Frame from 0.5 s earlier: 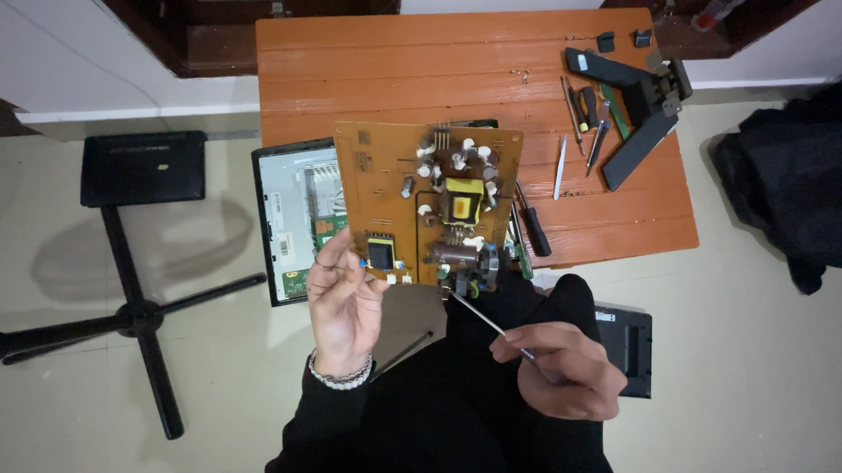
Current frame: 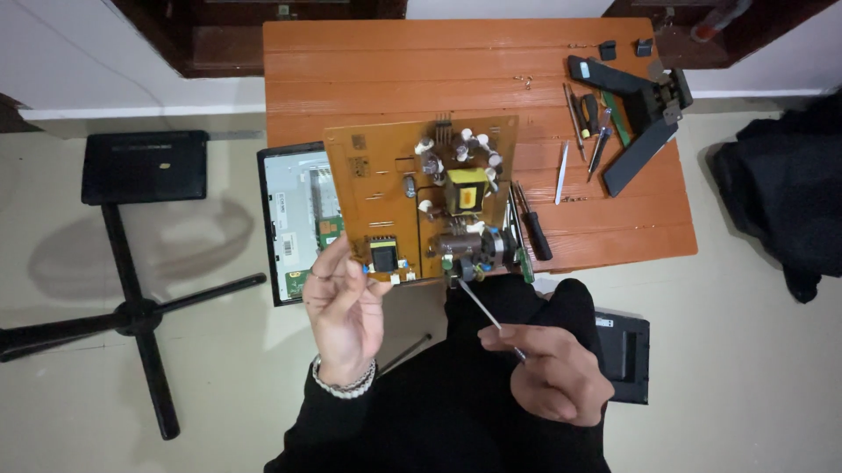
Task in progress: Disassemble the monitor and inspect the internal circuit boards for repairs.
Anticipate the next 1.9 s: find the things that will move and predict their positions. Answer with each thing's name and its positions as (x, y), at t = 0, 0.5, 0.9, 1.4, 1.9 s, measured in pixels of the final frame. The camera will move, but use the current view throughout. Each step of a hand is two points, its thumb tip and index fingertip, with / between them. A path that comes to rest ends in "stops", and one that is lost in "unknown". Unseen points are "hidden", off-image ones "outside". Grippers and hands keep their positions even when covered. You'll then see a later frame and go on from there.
brown power supply circuit board: (421, 200) (411, 201) (389, 195) stops
thin metal screwdriver: (497, 325) (529, 289) (512, 304) (450, 283) (474, 289)
left hand: (358, 274)/(341, 238) (367, 298)/(346, 261) (380, 290)/(354, 257) stops
right hand: (567, 398)/(536, 368) (634, 290)/(579, 295) (560, 355)/(538, 332) (475, 343)/(467, 311) (497, 351)/(486, 319)

